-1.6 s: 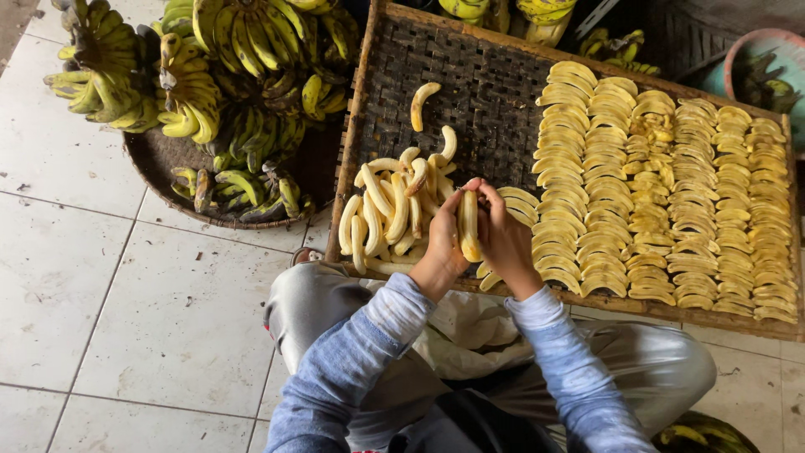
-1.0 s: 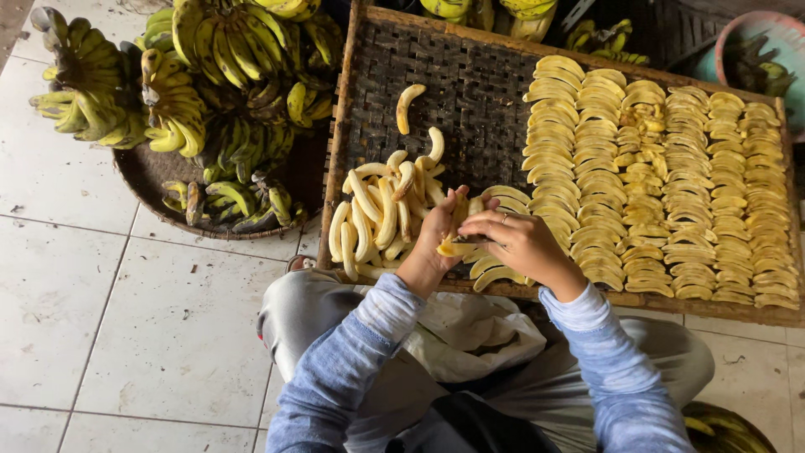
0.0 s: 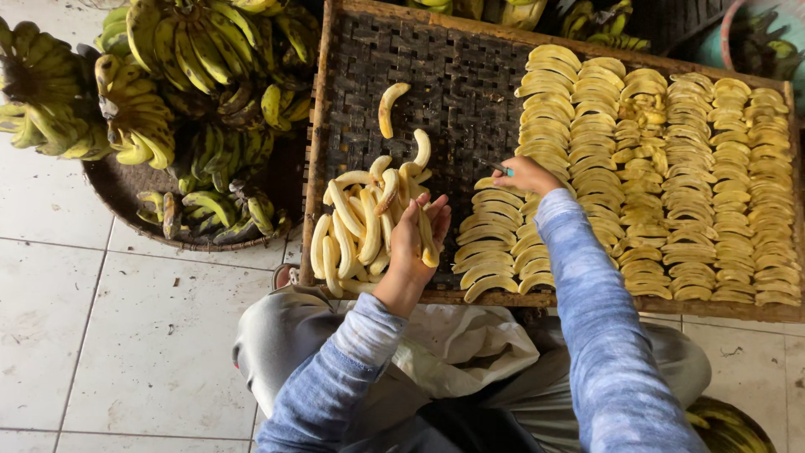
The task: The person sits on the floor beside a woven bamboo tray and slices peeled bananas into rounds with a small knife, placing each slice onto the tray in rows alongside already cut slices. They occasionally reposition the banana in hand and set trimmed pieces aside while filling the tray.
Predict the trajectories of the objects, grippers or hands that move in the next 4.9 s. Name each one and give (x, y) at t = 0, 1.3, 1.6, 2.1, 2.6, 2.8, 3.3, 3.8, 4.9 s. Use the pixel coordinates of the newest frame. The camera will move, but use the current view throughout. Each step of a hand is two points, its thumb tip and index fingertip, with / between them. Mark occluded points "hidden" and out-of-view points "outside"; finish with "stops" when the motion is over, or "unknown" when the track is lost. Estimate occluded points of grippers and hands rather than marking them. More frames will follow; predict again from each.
small knife with teal handle: (503, 170) (502, 153) (505, 154) (478, 137) (426, 117) (453, 98) (450, 236) hidden hidden
peeled banana: (425, 235) (483, 170) (485, 169) (481, 178) stops
curved peeled banana: (423, 148) (423, 148) (423, 148) (423, 148) (424, 133) (440, 117) (408, 206) (392, 211) (402, 216)
left hand: (411, 202)/(426, 196) (417, 197)/(409, 191) (414, 198)/(411, 192) (397, 191)/(393, 184) (379, 183)/(378, 176) (378, 175)/(374, 168) (347, 173)/(372, 154) (323, 182)/(348, 168) (347, 181)/(368, 183)
right hand: (481, 184)/(483, 176) (480, 168)/(479, 163) (484, 167)/(484, 162) (460, 143)/(471, 145) (412, 119)/(431, 118) (424, 104)/(441, 103) (427, 231)/(422, 208) (424, 282)/(416, 250) (426, 266)/(417, 236)

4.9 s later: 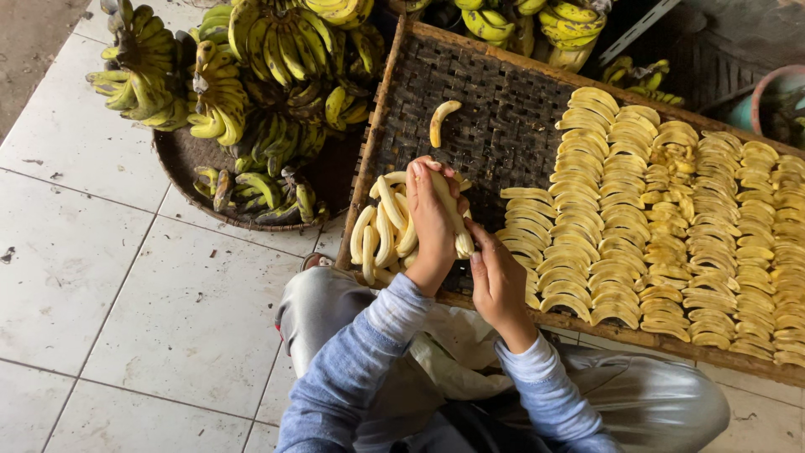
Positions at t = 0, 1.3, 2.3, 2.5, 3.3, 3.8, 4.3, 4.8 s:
small knife with teal handle: hidden hidden hidden (537, 145) (537, 154) (491, 225) (532, 140) (527, 129)
curved peeled banana: (450, 211) (463, 218) (471, 217) (470, 222) (462, 220) (463, 198) (525, 161) (526, 165)
lengthwise banana slice: hidden hidden (494, 219) (517, 161) (525, 178) stops
left hand: (418, 164)/(435, 168) (442, 179)/(452, 186) (455, 182)/(480, 176) (451, 187)/(470, 182) (453, 176)/(461, 173) (448, 167)/(437, 159) (448, 167)/(432, 161) (437, 167)/(425, 163)
right hand: (477, 248)/(472, 221) (470, 211)/(467, 186) (507, 212)/(498, 198) (527, 166)/(523, 153) (517, 161)/(517, 159) (470, 208)/(469, 216) (515, 151)/(512, 151) (509, 137)/(511, 134)

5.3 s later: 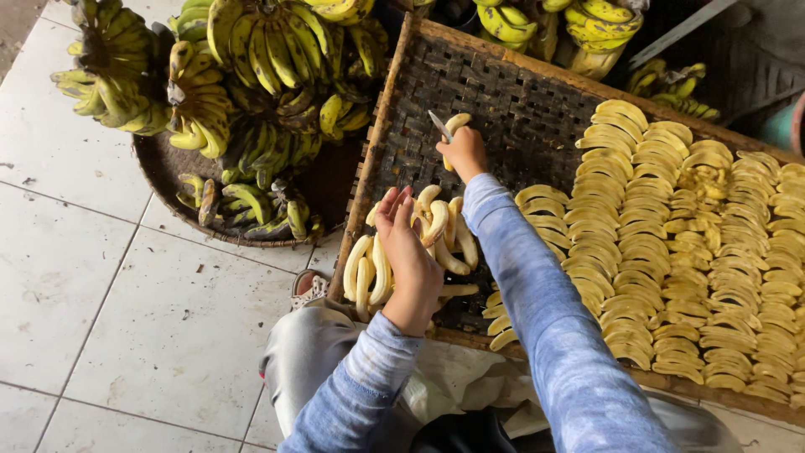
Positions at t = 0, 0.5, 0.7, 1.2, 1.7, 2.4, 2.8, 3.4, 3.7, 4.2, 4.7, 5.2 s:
small knife with teal handle: (441, 128) (477, 258) (481, 284) (470, 311) (481, 218) (423, 253) (450, 338) (505, 362) (517, 366) (493, 344) (480, 378) (475, 365)
peeled banana with brown bruised end: (453, 130) (427, 215) (421, 224) (418, 231) (434, 156) (408, 129) stops
peeled banana: hidden hidden hidden hidden hidden hidden hidden (384, 231) (399, 230) (451, 307) (437, 307) (438, 299)
left hand: (406, 201)/(395, 192) (383, 212)/(402, 186) (373, 222)/(375, 192) (357, 215)/(368, 195) (365, 165)/(384, 153) (361, 203)/(369, 191) (421, 248)/(392, 219) (417, 267)/(415, 218) (401, 243)/(391, 201) (434, 256)/(438, 236) (393, 260)/(400, 236) (403, 254)/(416, 238)
right hand: (428, 137)/(442, 138) (452, 224)/(442, 233) (458, 264)/(447, 258) (455, 281)/(440, 261) (462, 199)/(459, 182) (411, 254)/(429, 251) (458, 304)/(450, 303) (512, 335)/(498, 327) (522, 347)/(507, 324) (492, 358)/(466, 343) (485, 396)/(477, 349) (476, 374)/(478, 332)

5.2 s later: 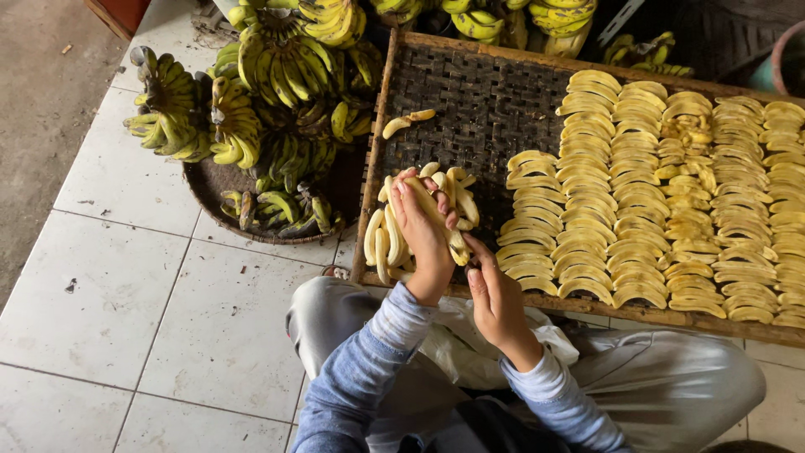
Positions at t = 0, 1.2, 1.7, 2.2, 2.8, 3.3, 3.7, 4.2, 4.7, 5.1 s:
small knife with teal handle: (473, 262) hidden hidden (535, 127) (535, 121) (512, 151) (492, 154) (534, 114) (542, 115) (467, 194)
peeled banana: (438, 219) (464, 221) (467, 187) (454, 188) (459, 190) (463, 182) (469, 159) (526, 126) stops
lengthwise banana slice: hidden hidden hidden (511, 139) (531, 141) stops
left hand: (404, 183)/(413, 172) (450, 189)/(461, 187) (470, 149)/(499, 153) (449, 163)/(457, 159) (451, 156)/(455, 158) (434, 151)/(441, 149) (451, 154)/(451, 148) (459, 156)/(447, 153) (428, 140)/(420, 139) (399, 130)/(395, 127)
right hand: (474, 268)/(471, 236) (473, 220)/(473, 192) (509, 175)/(512, 131) (518, 146)/(509, 132) (518, 133)/(518, 129) (495, 140)/(489, 152) (473, 164)/(471, 152) (518, 126)/(518, 123) (525, 127)/(525, 118) (451, 197)/(455, 183)

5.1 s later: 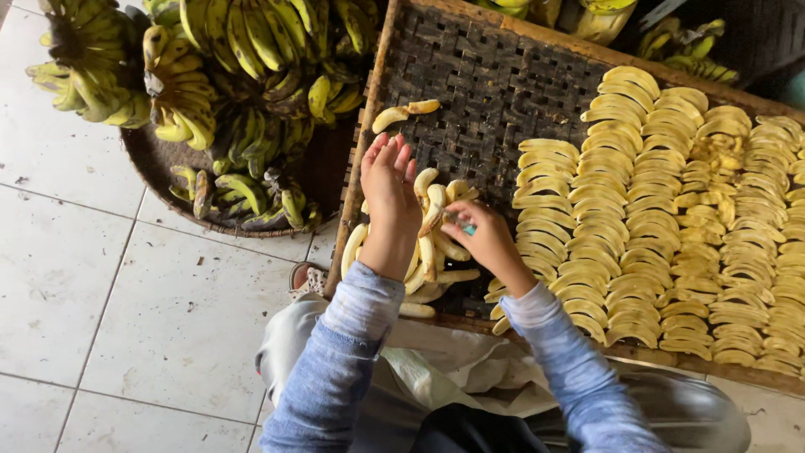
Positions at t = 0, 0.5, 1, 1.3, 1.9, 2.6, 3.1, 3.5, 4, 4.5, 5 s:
small knife with teal handle: (464, 225) (443, 213) (420, 200) (433, 223) (437, 270) hidden hidden hidden hidden hidden (539, 118)
peeled banana: hidden hidden (385, 206) (394, 204) (371, 230) (397, 221) (423, 229) (442, 229) (449, 215) (452, 197) (449, 200)
lengthwise banana slice: hidden hidden hidden hidden hidden hidden hidden hidden hidden (463, 220) (524, 139)
left hand: (389, 143)/(383, 134) (328, 151)/(324, 142) (341, 145)/(333, 137) (362, 148)/(373, 121) (316, 153)/(335, 145) (357, 158)/(374, 156) (402, 165)/(416, 167) (429, 171)/(450, 163) (447, 155)/(480, 144) (452, 148)/(481, 152) (449, 157)/(458, 161)
right hand: (444, 226)/(451, 209) (360, 213)/(370, 193) (392, 186)/(391, 178) (420, 192)/(404, 186) (448, 287)/(438, 248) (433, 270)/(429, 233) (438, 239)/(436, 202) (439, 214)/(454, 177) (477, 227)/(483, 177) (485, 220)/(468, 208) (532, 139)/(524, 130)

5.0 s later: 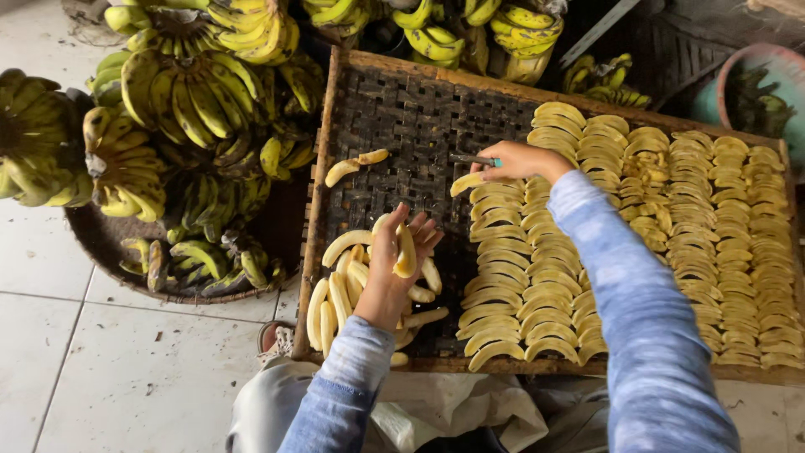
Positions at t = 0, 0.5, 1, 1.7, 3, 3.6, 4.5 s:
small knife with teal handle: (482, 161) (505, 148) (448, 247) (485, 149) (450, 226) (401, 280) (413, 358)
peeled banana: (406, 250) (392, 248) (403, 249) (468, 164) (499, 163) stops
lengthwise banana slice: (472, 181) (492, 169) stops
peeled banana: hidden hidden hidden hidden (396, 255) (396, 255) (385, 272)
left hand: (402, 208)/(412, 209) (387, 204)/(398, 203) (368, 210)/(377, 210) (399, 209)/(385, 201) (331, 197)/(332, 187) (341, 231)/(345, 229) (321, 233)/(343, 221)
right hand: (479, 181)/(470, 173) (489, 163)/(489, 159) (428, 217)/(422, 234) (482, 174)/(476, 166) (434, 228)/(439, 225) (393, 296)/(406, 288) (424, 374)/(419, 335)

